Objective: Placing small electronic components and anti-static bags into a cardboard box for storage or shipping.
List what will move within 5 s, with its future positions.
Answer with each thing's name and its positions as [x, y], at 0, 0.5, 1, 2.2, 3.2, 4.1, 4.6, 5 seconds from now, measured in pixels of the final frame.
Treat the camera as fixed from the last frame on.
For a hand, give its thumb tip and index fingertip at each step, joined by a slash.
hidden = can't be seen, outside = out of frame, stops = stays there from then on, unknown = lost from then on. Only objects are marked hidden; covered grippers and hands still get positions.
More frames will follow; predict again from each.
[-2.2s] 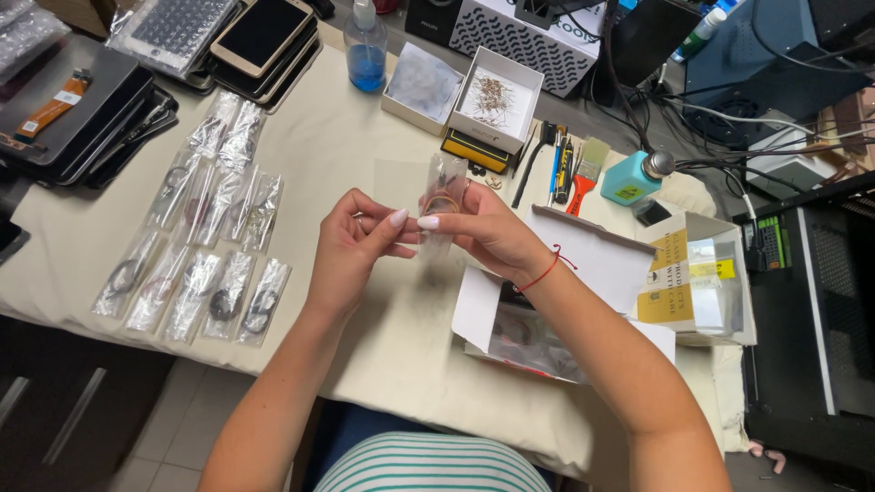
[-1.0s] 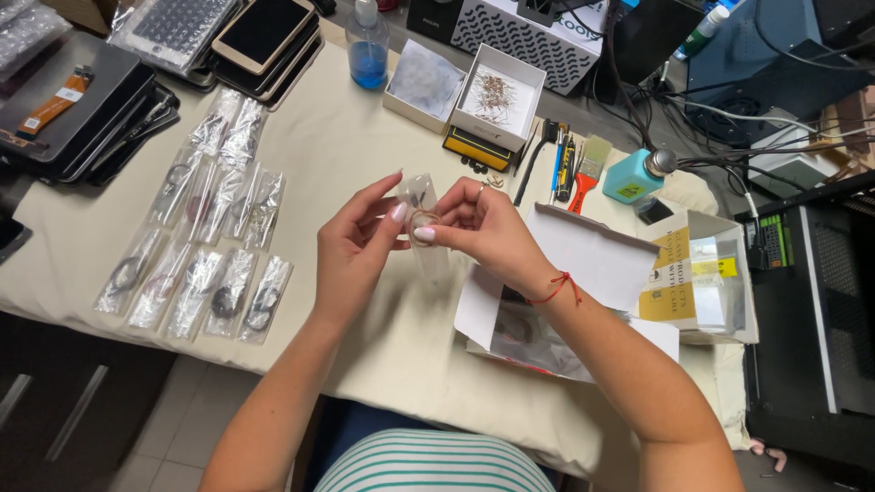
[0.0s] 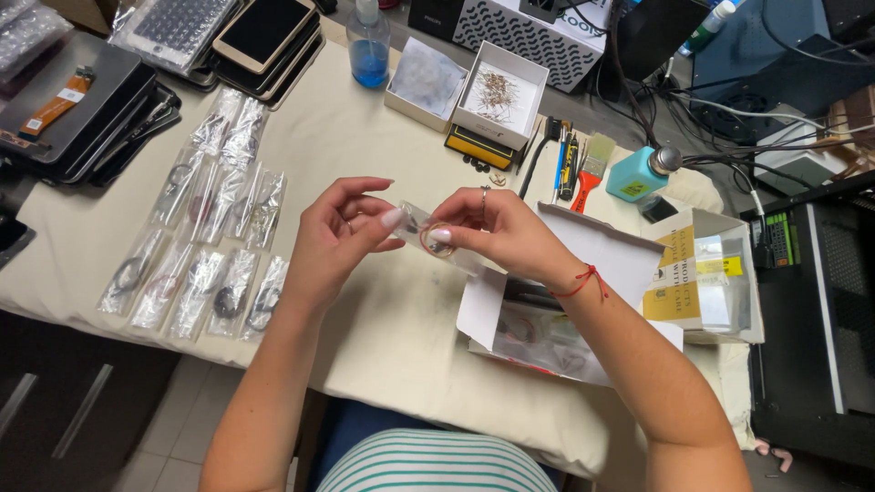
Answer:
clear bag with copper-colored coiled cable: [437, 239] [438, 242] [521, 288] [569, 357] hidden hidden [561, 354] [561, 354]
clear bag with black looped cable: [267, 299] [267, 299] [267, 299] [267, 299] [272, 292] [280, 296] [434, 271] [575, 301]
left hand: [398, 221]/[388, 186] [410, 234]/[399, 195] [479, 288]/[474, 260] [532, 350]/[539, 346] [253, 333]/[235, 330] [271, 329]/[258, 332] [396, 283]/[387, 276] [536, 299]/[544, 276]
right hand: [432, 238]/[425, 223] [440, 243]/[442, 212] [544, 286]/[543, 273] [599, 355]/[592, 355] [297, 260]/[296, 248] [288, 284]/[283, 267] [466, 268]/[464, 253] [609, 306]/[609, 289]

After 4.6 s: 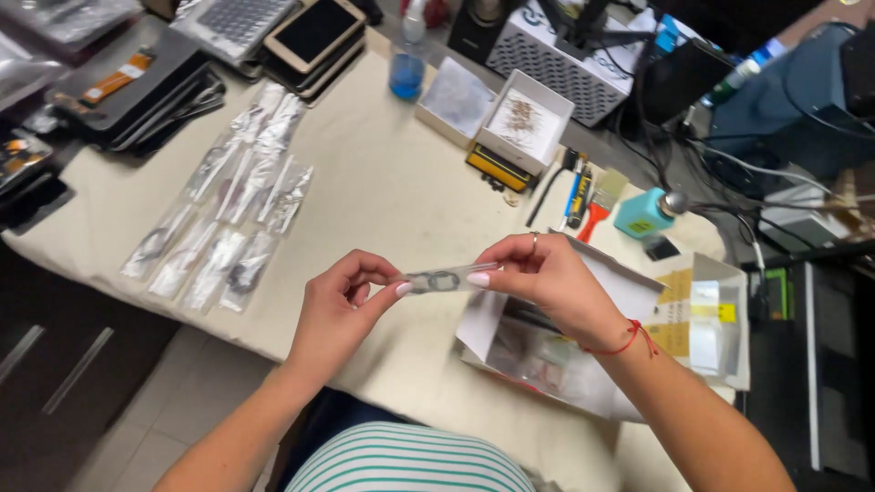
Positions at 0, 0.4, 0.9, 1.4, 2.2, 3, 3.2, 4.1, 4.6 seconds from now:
clear bag with black looped cable: [440, 280] [570, 326] [565, 361] [554, 375] [573, 382] hidden hidden hidden hidden
clear bag with dark round coil: [247, 271] [247, 271] [247, 271] [247, 271] [247, 271] [247, 271] [250, 269] [257, 273] [339, 262]
left hand: [402, 287]/[395, 279] [533, 319]/[543, 298] [535, 358]/[540, 342] [533, 368]/[538, 348] [546, 354]/[539, 346] [229, 304]/[224, 296] [235, 305]/[219, 294] [254, 296]/[234, 286] [314, 273]/[308, 271]
right hand: [471, 281]/[470, 266] [602, 335]/[605, 319] [600, 371]/[588, 364] [589, 378]/[587, 386] [600, 374]/[592, 364] [341, 252]/[341, 248] [286, 252]/[286, 234] [274, 247]/[274, 238] [363, 247]/[356, 194]

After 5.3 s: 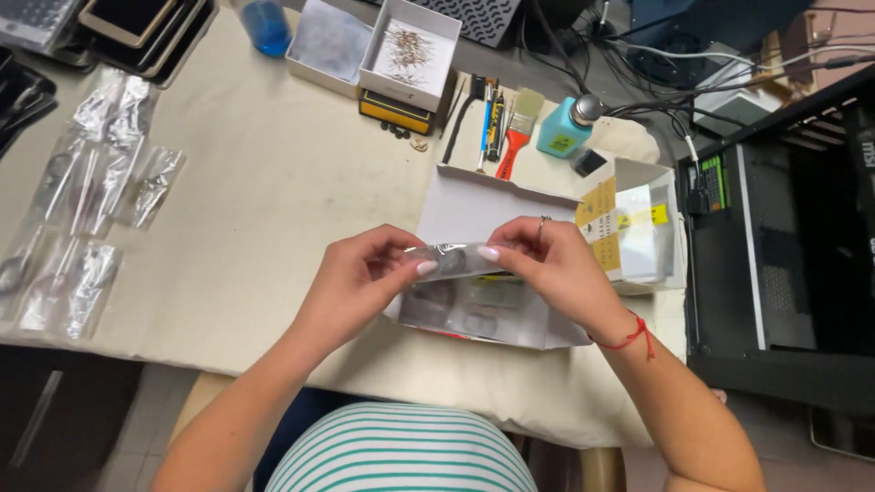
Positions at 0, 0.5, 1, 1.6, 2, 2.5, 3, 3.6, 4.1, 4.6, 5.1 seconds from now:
clear bag with dark round coil: [453, 260] [486, 305] [478, 319] [477, 324] hidden hidden hidden hidden hidden hidden hidden
clear bag with yellowish coiled cable: [153, 187] [153, 187] [153, 187] [153, 187] [153, 187] [153, 187] [153, 177] [164, 182] [189, 173] [414, 222] [480, 311]
left hand: [428, 269]/[427, 249] [456, 303]/[458, 294] [451, 313]/[454, 296] [450, 310]/[449, 299] [320, 272]/[302, 278] [173, 224]/[163, 208] [168, 212]/[153, 200] [166, 214]/[143, 198] [187, 192]/[179, 179] [390, 224]/[391, 212] [444, 305]/[449, 283]
right hand: [489, 255]/[485, 245] [525, 311]/[516, 309] [518, 318]/[515, 321] [509, 323]/[520, 308] [409, 258]/[417, 251] [332, 240]/[341, 238] [214, 172]/[211, 153] [185, 167]/[190, 161] [217, 160]/[224, 142] [453, 219]/[453, 202] [521, 315]/[519, 318]

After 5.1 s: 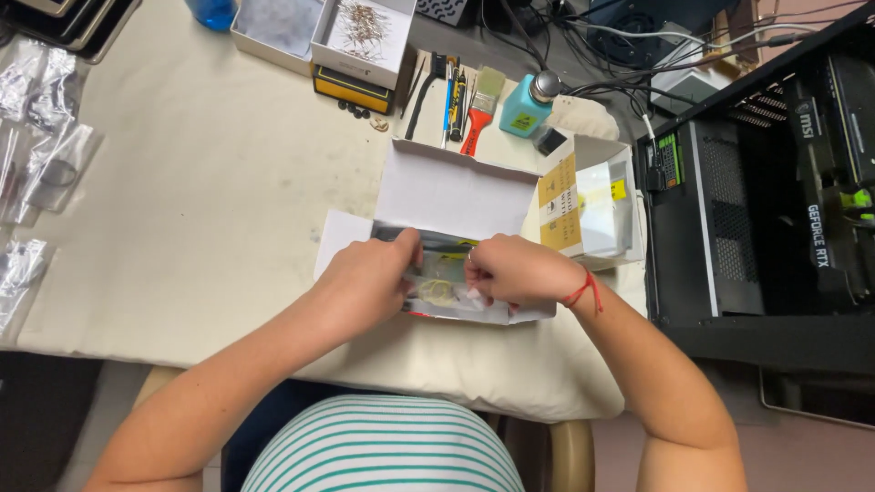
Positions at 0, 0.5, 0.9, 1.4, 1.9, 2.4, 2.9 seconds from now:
clear bag with yellowish coiled cable: [439, 290] [438, 303] [438, 303] [409, 306] hidden hidden hidden
shiny clear bag with thin cable: [18, 286] [18, 286] [18, 286] [18, 286] [28, 280] [51, 301] [62, 287]
left hand: [403, 286]/[408, 264] [399, 291]/[410, 272] [405, 286]/[410, 267] [178, 277]/[168, 290] [22, 327]/outside [49, 325]/[13, 312] [40, 320]/[32, 316]
right hand: [481, 293]/[480, 297] [468, 302]/[475, 301] [468, 294]/[484, 288] [261, 211]/[288, 214] [57, 249]/[27, 227] [78, 289]/[50, 265] [76, 273]/[50, 261]

